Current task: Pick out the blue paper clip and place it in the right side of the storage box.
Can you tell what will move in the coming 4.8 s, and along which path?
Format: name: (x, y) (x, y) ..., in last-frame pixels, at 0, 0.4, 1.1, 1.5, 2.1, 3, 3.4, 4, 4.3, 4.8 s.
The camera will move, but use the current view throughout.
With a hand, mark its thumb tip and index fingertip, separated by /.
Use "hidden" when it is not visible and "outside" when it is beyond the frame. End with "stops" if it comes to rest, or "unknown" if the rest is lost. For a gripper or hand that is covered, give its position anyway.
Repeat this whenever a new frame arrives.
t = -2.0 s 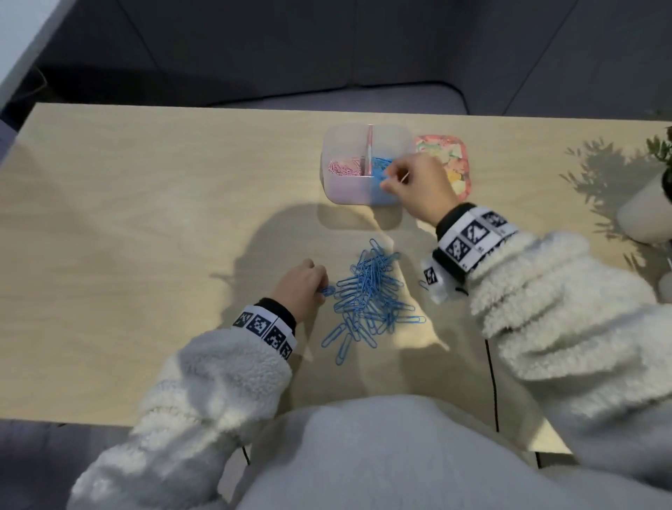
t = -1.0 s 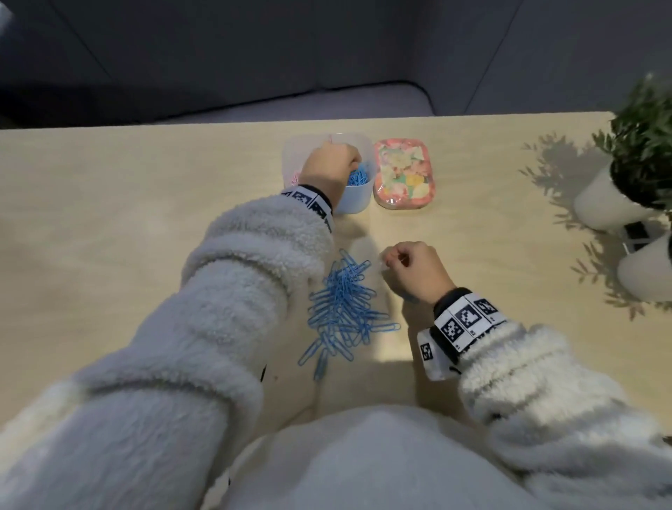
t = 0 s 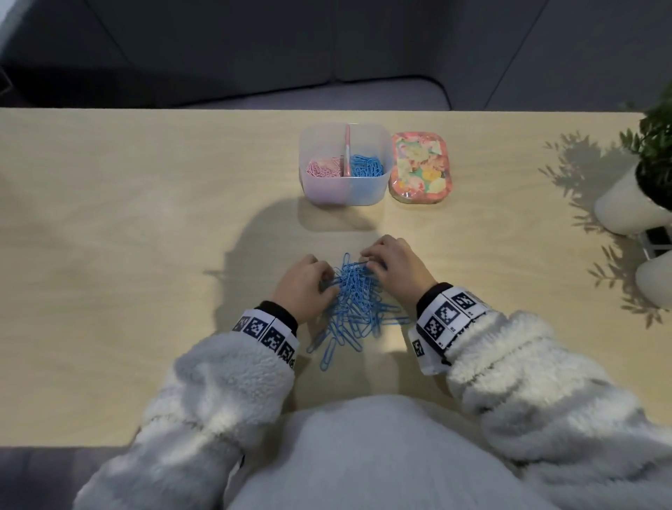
bunch of blue paper clips: (361, 264) (366, 273) (372, 149) hidden hidden hidden hidden hidden hidden hidden
bunch of blue paper clips: (335, 282) (343, 281) (344, 257) (370, 155) hidden hidden hidden hidden hidden hidden
bunch of blue paper clips: hidden hidden (366, 253) (366, 253) (363, 255) (369, 261) (375, 142) hidden hidden hidden
bunch of blue paper clips: hidden hidden hidden hidden hidden (344, 280) (348, 261) (373, 155) hidden hidden
left hand: (336, 288)/(331, 278) (336, 286)/(338, 280) (337, 252)/(339, 250) (355, 152)/(359, 150) (349, 262)/(342, 242) (337, 281)/(337, 275) (340, 265)/(343, 262) (363, 161)/(363, 151) (356, 157)/(366, 158) (362, 312)/(360, 286)
right hand: (368, 264)/(362, 256) (367, 277)/(363, 272) (377, 158)/(382, 158) (397, 148)/(387, 146) (376, 288)/(363, 248) (380, 263)/(379, 262) (382, 151)/(381, 152) (427, 228)/(420, 233) (402, 290)/(412, 279) (383, 312)/(382, 289)

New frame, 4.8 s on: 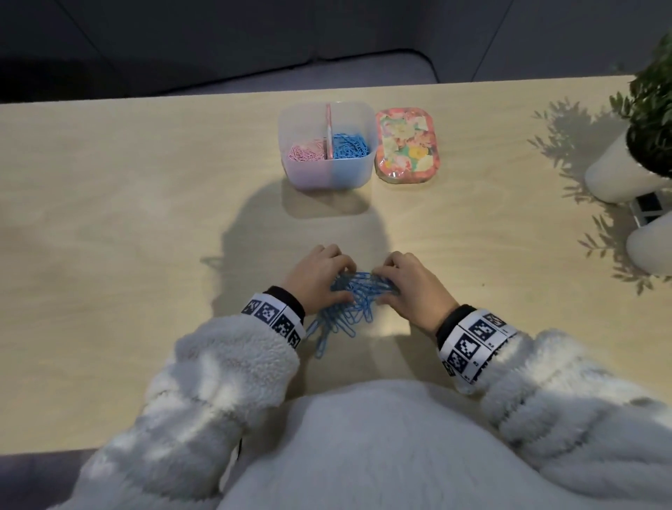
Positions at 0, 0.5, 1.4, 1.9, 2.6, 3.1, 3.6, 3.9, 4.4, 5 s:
bunch of blue paper clips: (345, 283) (353, 276) (351, 138) hidden hidden hidden hidden hidden hidden hidden
bunch of blue paper clips: hidden hidden hidden hidden (357, 291) (356, 284) (353, 115) hidden hidden hidden
bunch of blue paper clips: hidden hidden (318, 289) (318, 289) (321, 290) (325, 289) (325, 252) (345, 161) hidden hidden
left hand: (354, 298)/(351, 271) (344, 276)/(342, 269) (338, 148)/(341, 143) (344, 214)/(336, 203) (319, 309)/(318, 283) (317, 292)/(315, 286) (322, 257)/(320, 252) (341, 171)/(339, 167) (349, 131)/(351, 140) (298, 324)/(308, 288)
right hand: (375, 297)/(373, 273) (394, 280)/(387, 278) (384, 133)/(370, 133) (383, 258)/(379, 246) (355, 297)/(352, 285) (369, 285)/(365, 284) (360, 132)/(368, 132) (362, 125)/(369, 141) (391, 268)/(391, 268) (373, 283)/(375, 282)

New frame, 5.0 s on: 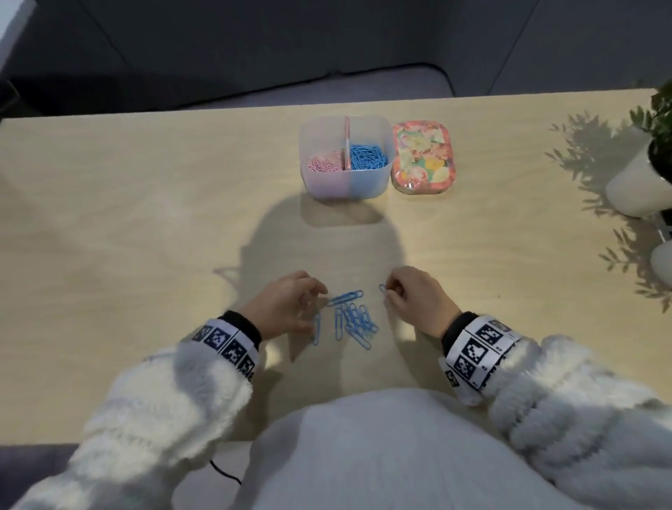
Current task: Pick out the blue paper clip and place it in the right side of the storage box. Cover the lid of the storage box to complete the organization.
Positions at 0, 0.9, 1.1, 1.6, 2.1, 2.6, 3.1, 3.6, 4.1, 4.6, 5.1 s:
translucent divided storage box: (346, 158) (346, 158) (346, 158) (346, 158) (346, 158) (346, 158) (346, 158) (346, 158) (347, 158) (346, 175) (349, 190)
pink floral lid: (423, 157) (423, 157) (423, 157) (423, 157) (423, 157) (423, 157) (423, 157) (423, 157) (422, 156) (458, 115) (350, 156)
bunch of blue paper clips: hidden (369, 305) (373, 301) (387, 260) hidden hidden hidden hidden hidden hidden hidden
bunch of blue paper clips: (350, 313) (352, 304) (352, 301) (352, 298) (351, 299) (355, 300) (372, 152) hidden hidden hidden hidden
bunch of blue paper clips: hidden hidden hidden (365, 300) (365, 300) (372, 307) (415, 236) hidden hidden hidden hidden
left hand: (313, 330)/(323, 295) (344, 303)/(345, 294) (344, 300)/(342, 292) (344, 295)/(350, 285) (345, 296)/(347, 290) (351, 297)/(352, 293) (366, 161)/(363, 158) (328, 143)/(333, 134) (309, 155)/(313, 143) (308, 175)/(309, 156) (302, 145)/(318, 158)
right hand: (387, 291)/(390, 291) (375, 305)/(371, 300) (390, 304)/(383, 300) (403, 264)/(395, 266) (380, 147)/(370, 143) (390, 303)/(387, 303) (432, 240)/(416, 236) (391, 147)/(381, 148) (421, 175)/(457, 179) (490, 108)/(504, 88) (389, 123)/(382, 139)

